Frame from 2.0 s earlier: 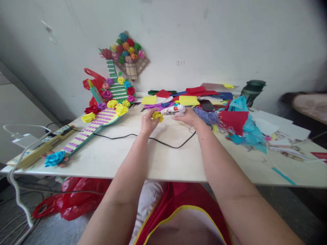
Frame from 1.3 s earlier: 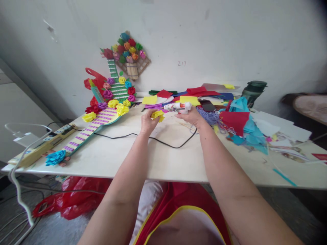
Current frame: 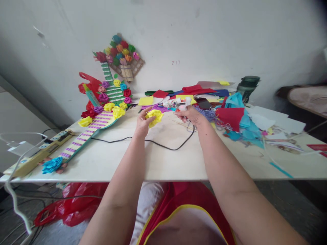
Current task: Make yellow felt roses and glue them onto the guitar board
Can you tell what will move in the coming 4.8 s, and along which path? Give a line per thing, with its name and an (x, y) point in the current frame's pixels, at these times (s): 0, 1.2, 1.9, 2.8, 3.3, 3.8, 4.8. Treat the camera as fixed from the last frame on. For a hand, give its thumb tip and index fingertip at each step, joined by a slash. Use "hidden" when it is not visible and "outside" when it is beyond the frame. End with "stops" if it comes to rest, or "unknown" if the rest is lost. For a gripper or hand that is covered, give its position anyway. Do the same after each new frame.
white hot glue gun: (178, 103) (175, 106) (176, 105) (175, 106) (175, 106) (181, 102) (169, 124)
right hand: (171, 113)/(180, 116) (170, 116)/(178, 117) (170, 116)/(179, 116) (170, 115)/(177, 113) (169, 115)/(178, 114) (171, 108)/(181, 111) (170, 117)/(169, 118)

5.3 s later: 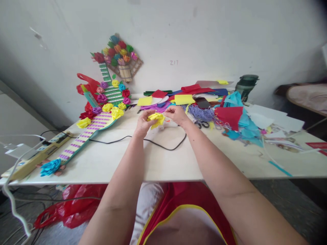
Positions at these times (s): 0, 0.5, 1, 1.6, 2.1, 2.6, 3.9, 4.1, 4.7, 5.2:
left hand: (159, 121)/(154, 112) (160, 122)/(155, 113) (160, 122)/(156, 113) (160, 122)/(157, 114) (161, 122)/(159, 115) stops

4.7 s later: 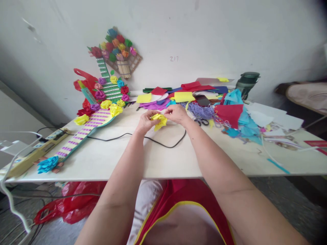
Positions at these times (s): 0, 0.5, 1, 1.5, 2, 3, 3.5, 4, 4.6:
yellow felt rose: (160, 120) (160, 121) (159, 120) (160, 120) (160, 121) (157, 118) (157, 117) (157, 117) (157, 113)
left hand: (161, 122)/(159, 114) (161, 122)/(159, 113) (161, 121)/(157, 112) (161, 120)/(158, 113) (162, 121)/(159, 114) (157, 116)/(153, 111) (158, 116)/(154, 111) (157, 116)/(154, 109) (156, 114)/(151, 107)
right hand: (166, 115)/(164, 115) (165, 115)/(164, 117) (167, 112)/(163, 112) (164, 114)/(162, 114) (165, 115)/(163, 116) (176, 104)/(172, 102) (165, 109)/(165, 110) (174, 104)/(176, 109) (157, 114)/(159, 112)

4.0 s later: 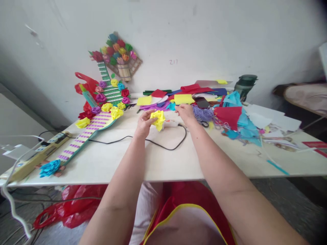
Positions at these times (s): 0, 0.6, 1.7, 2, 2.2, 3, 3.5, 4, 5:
yellow felt rose: (158, 119) (157, 116) (164, 119) stops
left hand: (157, 119)/(154, 111) (156, 116)/(152, 110) (157, 117)/(156, 118) stops
right hand: (175, 107)/(176, 112) (158, 116)/(159, 115) (167, 118)/(167, 116) (167, 119)/(165, 117) (166, 118)/(164, 116) (166, 119)/(166, 117) stops

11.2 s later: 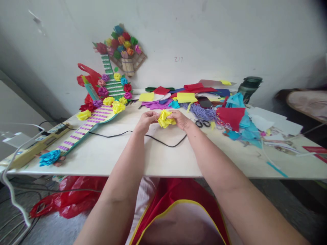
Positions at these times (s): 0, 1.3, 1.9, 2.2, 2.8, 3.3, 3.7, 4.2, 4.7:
yellow felt rose: (165, 119) (164, 118) (158, 112) (158, 112) (160, 111) (161, 113) (161, 116) (159, 113) (156, 113)
left hand: (161, 115)/(157, 117) (163, 120)/(160, 109) (154, 113)/(152, 107) (155, 113)/(153, 109) (158, 114)/(153, 112) (160, 117)/(157, 110) (161, 120)/(159, 114) (159, 115)/(154, 113) (157, 115)/(153, 112)
right hand: (168, 118)/(168, 116) (163, 118)/(163, 114) (165, 109)/(165, 111) (163, 111)/(164, 111) (161, 114)/(163, 111) (161, 115)/(163, 111) (161, 117)/(162, 113) (168, 112)/(167, 111) (183, 118)/(182, 115)

